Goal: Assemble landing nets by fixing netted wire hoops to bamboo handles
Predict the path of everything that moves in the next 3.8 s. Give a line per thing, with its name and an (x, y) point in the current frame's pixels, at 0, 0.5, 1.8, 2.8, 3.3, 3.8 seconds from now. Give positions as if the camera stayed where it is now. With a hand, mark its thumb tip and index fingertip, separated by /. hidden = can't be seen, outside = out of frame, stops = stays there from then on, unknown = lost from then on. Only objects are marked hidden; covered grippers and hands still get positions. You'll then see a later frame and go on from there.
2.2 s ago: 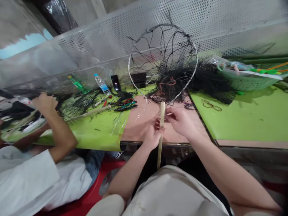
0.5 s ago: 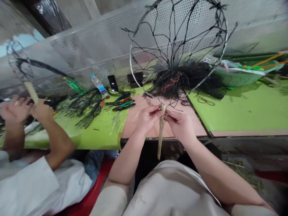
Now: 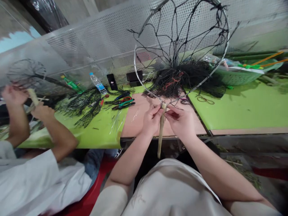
wire hoop with black netting: (181, 51) (183, 50) (177, 53) (185, 53) (182, 54) (181, 57)
right hand: (165, 114)/(163, 108) (166, 112)/(165, 103) (162, 108)/(161, 107) (162, 107)/(156, 106) (164, 107)/(161, 102) (165, 107)/(169, 104)

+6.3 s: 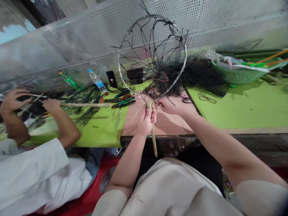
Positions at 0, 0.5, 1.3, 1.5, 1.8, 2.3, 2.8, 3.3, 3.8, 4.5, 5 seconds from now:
wire hoop with black netting: (153, 57) (155, 58) (158, 57) (155, 57) (154, 54) (156, 58) (158, 58) (157, 77) (150, 82) (154, 81) (162, 80)
short bamboo handle: (153, 129) (153, 130) (155, 129) (155, 129) (156, 130) (157, 128) (158, 128) (160, 129) stops
left hand: (150, 107)/(154, 110) (151, 107)/(156, 110) (154, 108)/(154, 101) (153, 107)/(154, 100) (153, 108)/(156, 102) (155, 110)/(157, 104) (156, 110)/(158, 106) (156, 109)/(152, 104) (151, 107)/(152, 104) (144, 96)/(148, 100) (151, 101)/(157, 107)

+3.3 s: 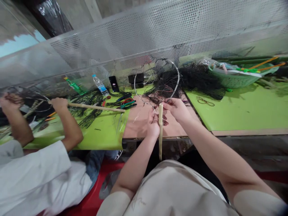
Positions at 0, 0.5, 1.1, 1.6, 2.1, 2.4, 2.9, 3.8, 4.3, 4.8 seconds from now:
wire hoop with black netting: (158, 82) (151, 86) (154, 86) (162, 85) (157, 86) (158, 86) (156, 83) (157, 72) (157, 73) (153, 66)
left hand: (157, 112)/(153, 107) (152, 110)/(153, 107) (146, 100)/(149, 103) (152, 104)/(158, 110) (149, 103)/(155, 108) (150, 104)/(155, 109) (146, 100)/(149, 101) (154, 106)/(152, 104) stops
right hand: (160, 104)/(162, 107) (161, 96)/(161, 102) (164, 95)/(163, 101) (173, 93)/(170, 100) (169, 96)/(167, 103) (170, 96)/(167, 103) (167, 94)/(167, 100) (165, 110)/(166, 108) (162, 106)/(166, 108) (164, 110)/(167, 107)

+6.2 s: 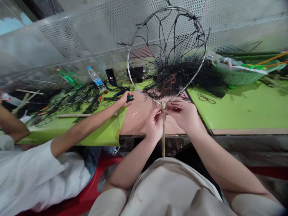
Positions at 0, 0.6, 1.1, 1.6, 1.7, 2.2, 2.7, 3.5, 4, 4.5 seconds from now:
wire hoop with black netting: (166, 55) (166, 56) (171, 53) (172, 53) (173, 55) (166, 55) (159, 57) (153, 60) (134, 61) (139, 62)
short bamboo handle: (163, 130) (165, 131) (165, 131) (164, 131) (164, 131) (163, 130) (162, 131) (160, 130) (154, 130) (155, 130)
left hand: (163, 112)/(162, 107) (168, 117)/(165, 109) (167, 116)/(166, 111) (166, 115)/(166, 108) (165, 115)/(165, 109) (164, 114)/(164, 109) (162, 112)/(161, 109) (159, 111)/(156, 108) (150, 109)/(146, 108) (151, 108)/(149, 108)
right hand: (164, 109)/(164, 109) (164, 113)/(169, 111) (165, 114)/(168, 113) (164, 114)/(166, 112) (163, 114)/(165, 113) (163, 114)/(161, 111) (161, 111)/(162, 108) (164, 108)/(162, 108) (159, 111)/(160, 112) (155, 116)/(155, 111)

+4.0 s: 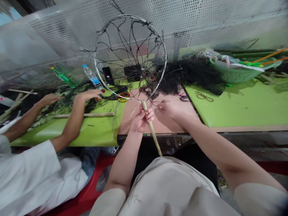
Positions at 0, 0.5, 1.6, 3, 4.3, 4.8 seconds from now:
wire hoop with black netting: (130, 58) (136, 59) (149, 59) (151, 58) (152, 55) (157, 56)
short bamboo handle: (152, 129) (154, 129) (157, 130) (158, 129) hidden (159, 130)
left hand: (148, 107)/(144, 107) (149, 107)/(147, 106) (157, 110)/(155, 106) (157, 110)/(153, 106) unknown
right hand: (158, 109)/(158, 110) (153, 115)/(153, 110) (162, 103)/(164, 102) (158, 101)/(160, 104) (157, 110)/(158, 109) (157, 105)/(165, 106)

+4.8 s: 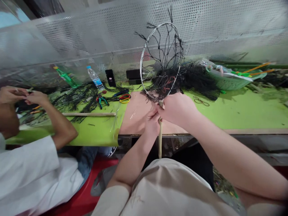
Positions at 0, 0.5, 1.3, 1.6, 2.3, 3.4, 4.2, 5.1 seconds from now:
wire hoop with black netting: (161, 62) (166, 62) (176, 50) (185, 40) (194, 37) (186, 45) (187, 48) (181, 52)
left hand: (162, 111)/(159, 108) (164, 110)/(161, 105) (167, 108)/(165, 104) (168, 109)/(167, 106) (169, 111)/(169, 106) (169, 114)/(168, 107) (172, 115)/(172, 107) (173, 114)/(174, 110)
right hand: (159, 106)/(166, 107) (166, 105)/(166, 109) (170, 106)/(171, 108) (166, 105)/(172, 112) (169, 106)/(174, 115) (170, 109)/(172, 113) (175, 113)/(175, 115) (174, 115)/(175, 119)

